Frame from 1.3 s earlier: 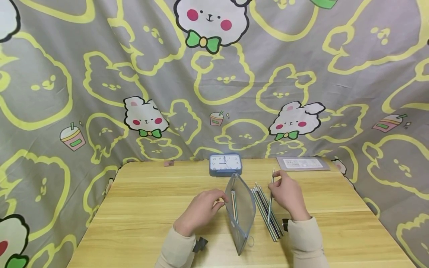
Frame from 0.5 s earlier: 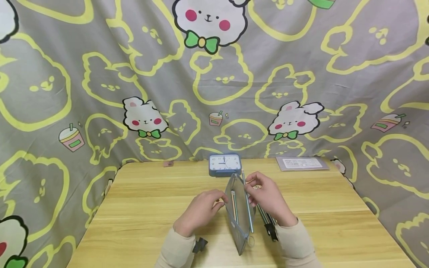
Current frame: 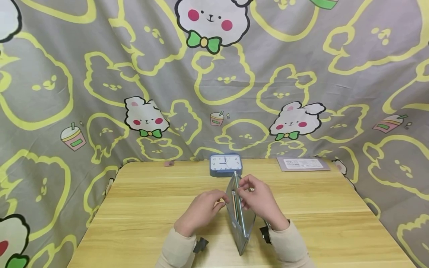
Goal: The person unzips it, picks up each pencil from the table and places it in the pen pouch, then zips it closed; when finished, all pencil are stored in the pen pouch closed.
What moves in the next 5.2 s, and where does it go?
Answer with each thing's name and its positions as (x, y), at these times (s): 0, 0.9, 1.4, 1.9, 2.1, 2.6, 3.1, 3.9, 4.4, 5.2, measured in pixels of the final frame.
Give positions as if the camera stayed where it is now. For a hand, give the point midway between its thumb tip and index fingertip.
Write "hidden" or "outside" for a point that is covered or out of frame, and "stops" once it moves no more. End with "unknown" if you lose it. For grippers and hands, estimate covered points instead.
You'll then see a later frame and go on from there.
right hand: (238, 189) (237, 196) (238, 196) (240, 194) (240, 194) (239, 195) (239, 195) (262, 191) (268, 200) (270, 204)

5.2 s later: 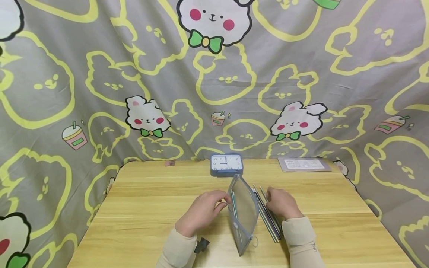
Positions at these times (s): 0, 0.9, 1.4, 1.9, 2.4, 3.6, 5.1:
blue striped pencil: (269, 211) (266, 198) (258, 198) (245, 204) (242, 206) (235, 208) (235, 208)
right hand: (271, 204) (267, 189) (259, 191) (245, 195) (241, 197) (256, 189) (269, 202)

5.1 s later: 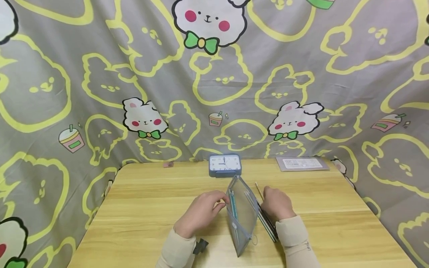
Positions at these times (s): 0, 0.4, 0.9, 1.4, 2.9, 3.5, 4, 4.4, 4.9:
yellow pencil: (265, 204) (270, 189) (268, 188) (260, 192) (242, 208) (239, 210) hidden hidden hidden
right hand: (268, 202) (272, 186) (271, 183) (262, 188) (242, 205) (239, 207) (259, 190) (263, 201) (256, 203)

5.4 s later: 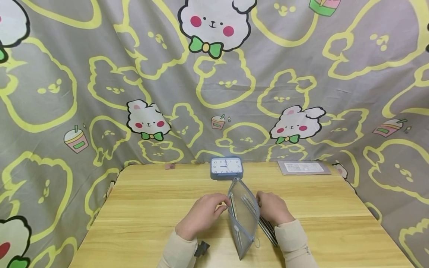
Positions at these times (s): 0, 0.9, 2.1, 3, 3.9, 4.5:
black striped pencil: (268, 220) (269, 204) (251, 210) (245, 209) hidden hidden
right hand: (260, 207) (269, 193) (249, 198) (242, 200) (263, 193) (257, 206)

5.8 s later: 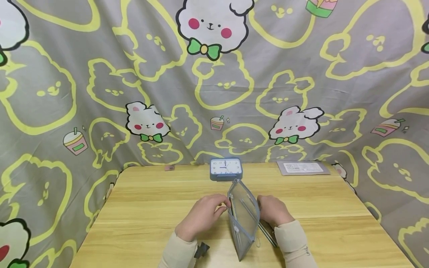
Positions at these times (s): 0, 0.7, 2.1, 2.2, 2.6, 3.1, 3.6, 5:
gray mesh zipper pouch: (243, 220) (243, 219) (242, 220) (242, 220) (242, 219) (240, 221) stops
dark striped pencil: (265, 225) (269, 203) (249, 204) (248, 205) (245, 208) (245, 210) (244, 215) hidden
right hand: (257, 211) (267, 197) (249, 196) (247, 198) (245, 202) (244, 204) (242, 208) (252, 200)

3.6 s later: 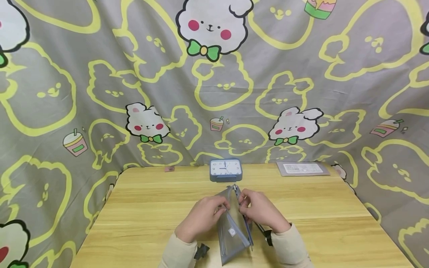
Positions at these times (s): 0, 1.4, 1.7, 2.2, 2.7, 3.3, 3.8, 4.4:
green striped pencils: (261, 227) (261, 227) (261, 227) (261, 227) (261, 227) (261, 227) (262, 224) (266, 212)
right hand: (241, 209) (251, 201) (257, 206) (257, 213) (259, 215) (263, 216) (261, 221) (268, 210)

